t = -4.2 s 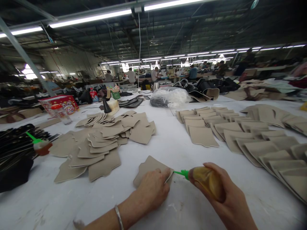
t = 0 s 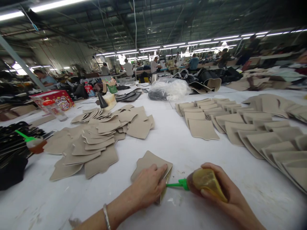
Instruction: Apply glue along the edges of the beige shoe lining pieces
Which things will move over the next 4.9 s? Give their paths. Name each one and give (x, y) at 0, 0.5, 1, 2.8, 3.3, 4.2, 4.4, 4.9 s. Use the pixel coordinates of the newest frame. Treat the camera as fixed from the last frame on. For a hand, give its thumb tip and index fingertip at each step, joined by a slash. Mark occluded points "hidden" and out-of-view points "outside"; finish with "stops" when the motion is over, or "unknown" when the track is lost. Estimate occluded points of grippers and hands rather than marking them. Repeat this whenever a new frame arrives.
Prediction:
amber glue bottle with green nozzle: (205, 183) (207, 176) (246, 168) (255, 171) (237, 187) (230, 188) (224, 188) (206, 187)
beige shoe lining piece: (151, 170) (151, 170) (154, 169) (208, 134) stops
beige shoe lining piece: (139, 128) (139, 128) (139, 128) (153, 166) (152, 171) stops
left hand: (164, 178)/(168, 167) (164, 176)/(169, 168) (145, 162)/(142, 158) (159, 182)/(156, 179) (160, 191)/(159, 182) (160, 180)/(164, 177) (160, 175)/(168, 175) (164, 176)/(167, 175)
right hand: (203, 184)/(204, 168) (207, 174)/(205, 160) (252, 163)/(242, 155) (266, 165)/(243, 157) (240, 188)/(229, 166) (227, 190)/(231, 169) (218, 188)/(224, 170) (202, 189)/(202, 170)

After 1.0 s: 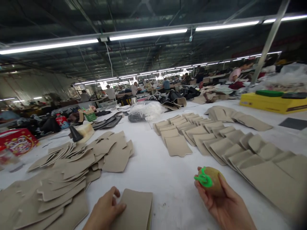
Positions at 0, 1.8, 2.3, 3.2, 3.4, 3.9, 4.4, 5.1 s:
amber glue bottle with green nozzle: (212, 181) (216, 184) (203, 209) (196, 213) (189, 217) (176, 221) (180, 212) (180, 219)
beige shoe lining piece: (134, 210) (182, 151) stops
beige shoe lining piece: (117, 160) (130, 207) (128, 216) (126, 214) (127, 215) (127, 217) (128, 215) (127, 218)
left hand: (122, 204)/(120, 199) outside/(135, 226) outside/(138, 229) (137, 227)/(143, 219) (136, 220)/(146, 216) (140, 219)/(145, 216) (144, 219)/(149, 207) (142, 219)/(151, 205)
right hand: (213, 175)/(206, 169) (219, 176)/(207, 171) (201, 211)/(196, 186) (192, 219)/(196, 189) (183, 219)/(188, 193) (174, 225)/(170, 200) (173, 217)/(176, 192) (174, 216)/(176, 194)

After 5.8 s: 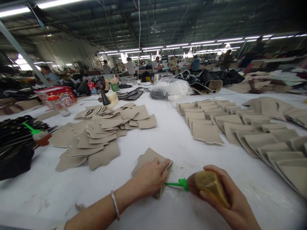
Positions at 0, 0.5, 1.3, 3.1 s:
amber glue bottle with green nozzle: (208, 187) (204, 197) (204, 191) hidden
right hand: (203, 187)/(205, 172) (202, 195)/(204, 178) (203, 188)/(205, 173) unknown

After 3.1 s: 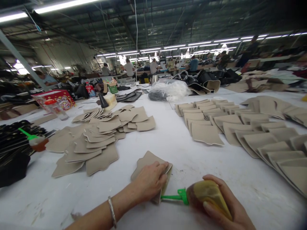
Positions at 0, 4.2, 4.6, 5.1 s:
beige shoe lining piece: (151, 171) (207, 135) stops
beige shoe lining piece: (146, 125) (147, 179) (144, 175) (144, 175)
left hand: (166, 173)/(170, 165) (157, 180)/(166, 176) (160, 179)/(167, 177) (161, 179)/(171, 174)

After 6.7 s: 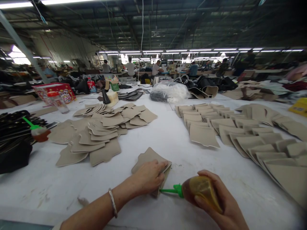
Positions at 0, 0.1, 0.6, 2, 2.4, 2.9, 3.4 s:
amber glue bottle with green nozzle: (201, 192) (204, 186) (200, 198) (211, 177) (210, 179) (206, 191) (206, 195)
right hand: (200, 186)/(202, 172) (199, 187)/(203, 173) (199, 194)/(202, 177) (205, 178)/(211, 166) (204, 179)/(211, 168) (201, 189)/(205, 176) (201, 196)/(204, 181)

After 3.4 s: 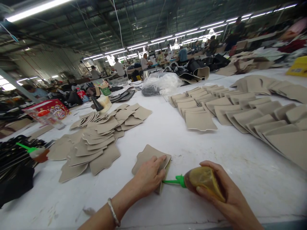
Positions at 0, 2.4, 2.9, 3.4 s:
amber glue bottle with green nozzle: (204, 183) hidden (254, 176) (280, 192)

